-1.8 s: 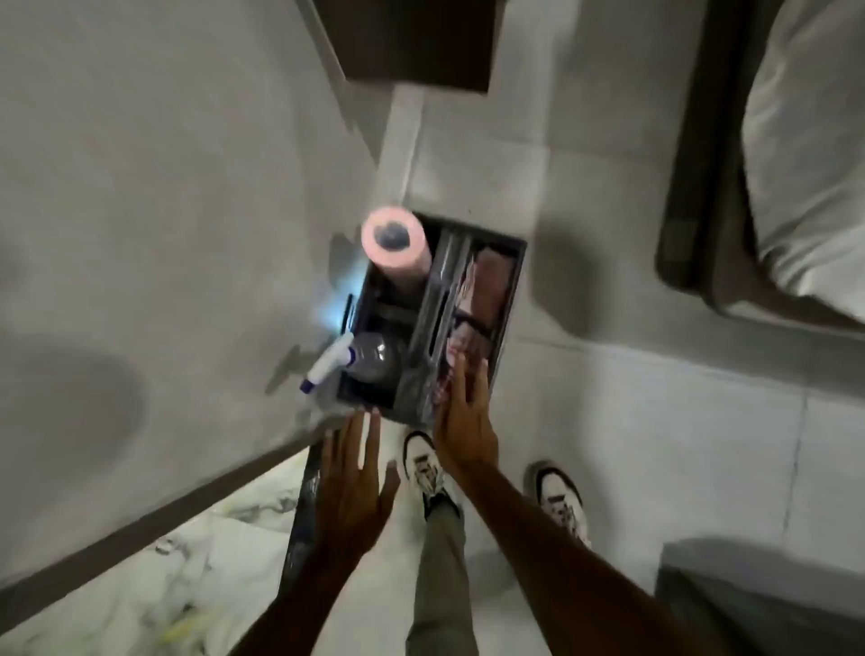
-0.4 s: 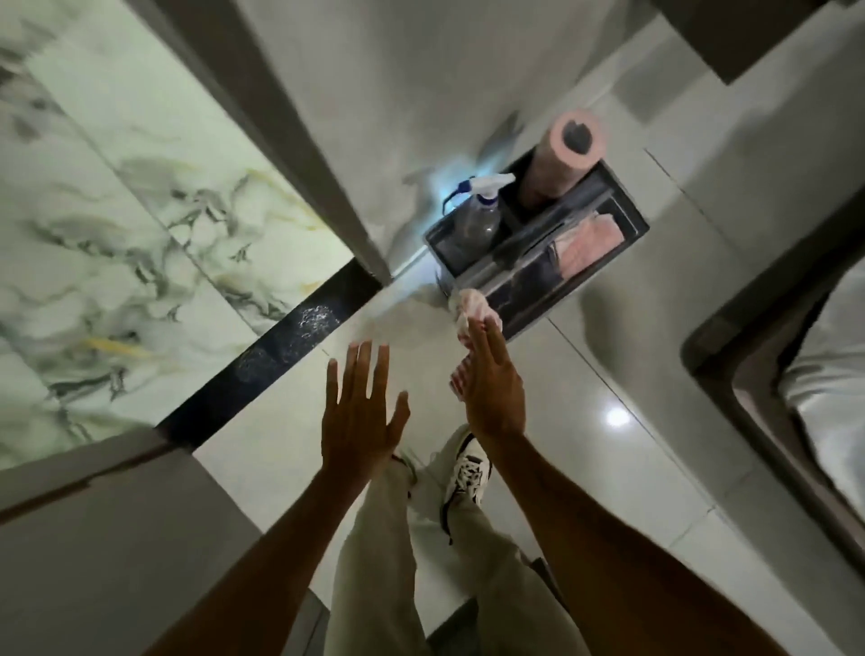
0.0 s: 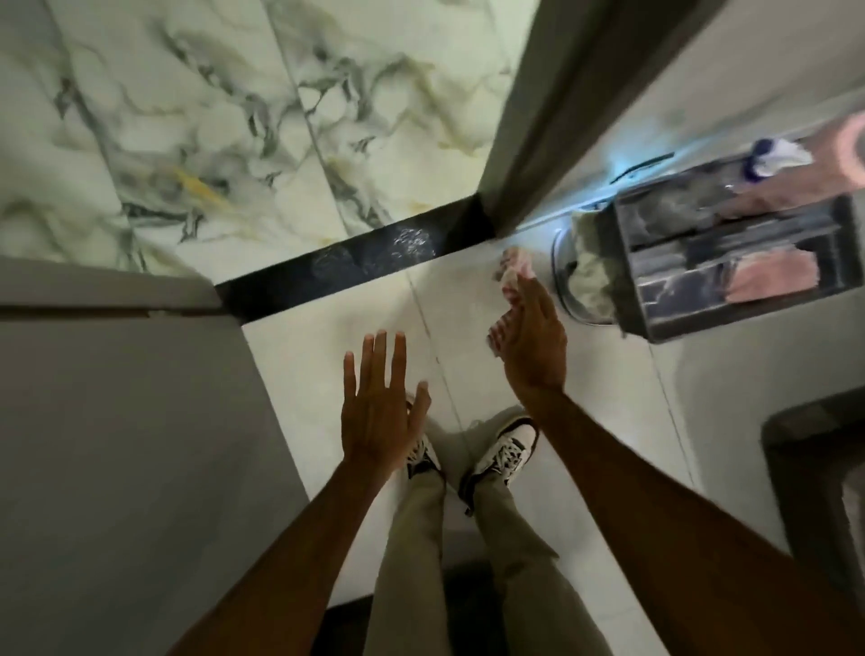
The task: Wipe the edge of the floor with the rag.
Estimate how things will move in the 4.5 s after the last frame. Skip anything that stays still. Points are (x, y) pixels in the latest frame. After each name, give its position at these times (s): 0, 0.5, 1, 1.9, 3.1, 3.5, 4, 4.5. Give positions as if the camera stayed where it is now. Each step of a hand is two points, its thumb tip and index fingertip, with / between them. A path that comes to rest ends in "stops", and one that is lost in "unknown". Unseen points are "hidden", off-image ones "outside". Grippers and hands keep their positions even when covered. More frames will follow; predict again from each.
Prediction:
pink and white striped rag: (512, 281) (461, 243) (446, 206) (452, 223) (453, 212) (452, 223) (453, 254) (423, 246)
left hand: (427, 381)/(398, 335) (389, 328)/(373, 305) (409, 309)/(402, 284) (408, 309)/(402, 285) (408, 308)/(398, 284) (406, 307)/(395, 284) (390, 312)/(381, 291) (383, 310)/(374, 290)
right hand: (510, 314)/(520, 280) (456, 253)/(468, 239) (444, 222)/(444, 202) (444, 237)/(453, 220) (440, 225)/(459, 208) (441, 237)/(454, 220) (444, 270)/(455, 253) (417, 267)/(421, 246)

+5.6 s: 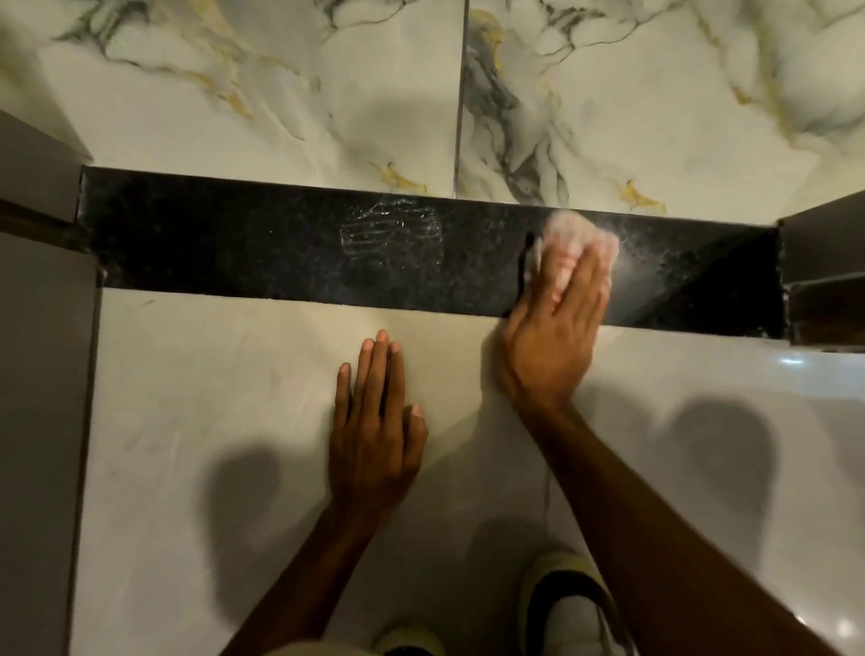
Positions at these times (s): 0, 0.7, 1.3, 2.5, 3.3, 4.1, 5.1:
pink and white striped rag: (570, 246) (358, 204) (241, 239) (289, 280) (540, 202) (776, 270) (744, 263)
left hand: (407, 402)/(386, 347) (334, 404)/(314, 352) (322, 396)/(295, 351) (291, 395)/(237, 361) (462, 419)/(450, 360) (532, 398)/(529, 336) (532, 395)/(528, 332)
right hand: (531, 289)/(566, 244) (351, 251)/(356, 190) (261, 288)/(237, 229) (311, 322)/(271, 271) (526, 253)/(541, 198) (730, 280)/(766, 260) (684, 279)/(740, 257)

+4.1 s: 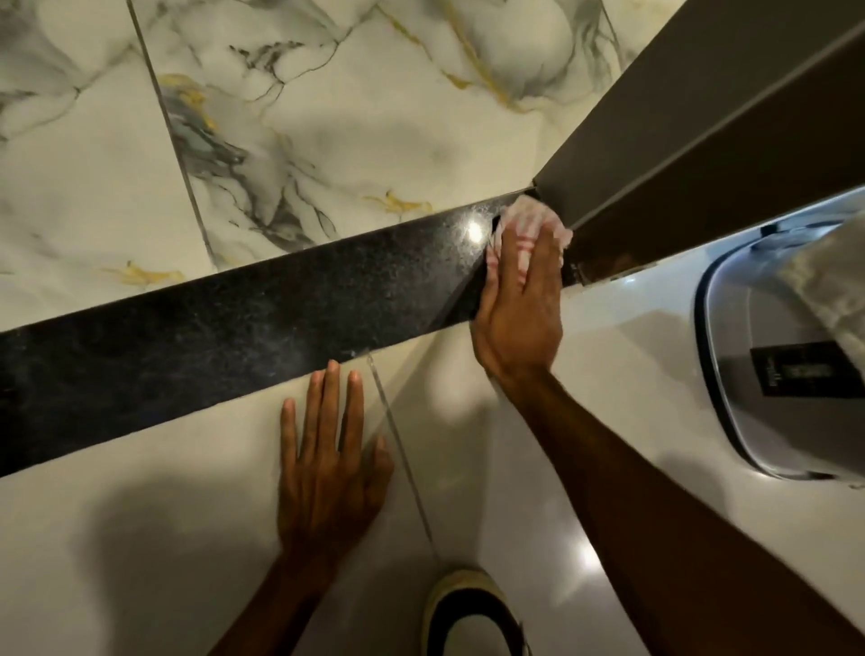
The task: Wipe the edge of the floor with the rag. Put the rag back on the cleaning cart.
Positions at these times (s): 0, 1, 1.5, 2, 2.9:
pink and white striped rag: (527, 234) (500, 237) (510, 234) (495, 424) hidden
left hand: (376, 436)/(348, 377) (374, 434)/(343, 376) (373, 435)/(343, 376) (396, 459)/(352, 388) unknown
right hand: (490, 259)/(523, 225) (455, 272)/(502, 230) (466, 272)/(507, 234) (514, 494)/(479, 414) unknown

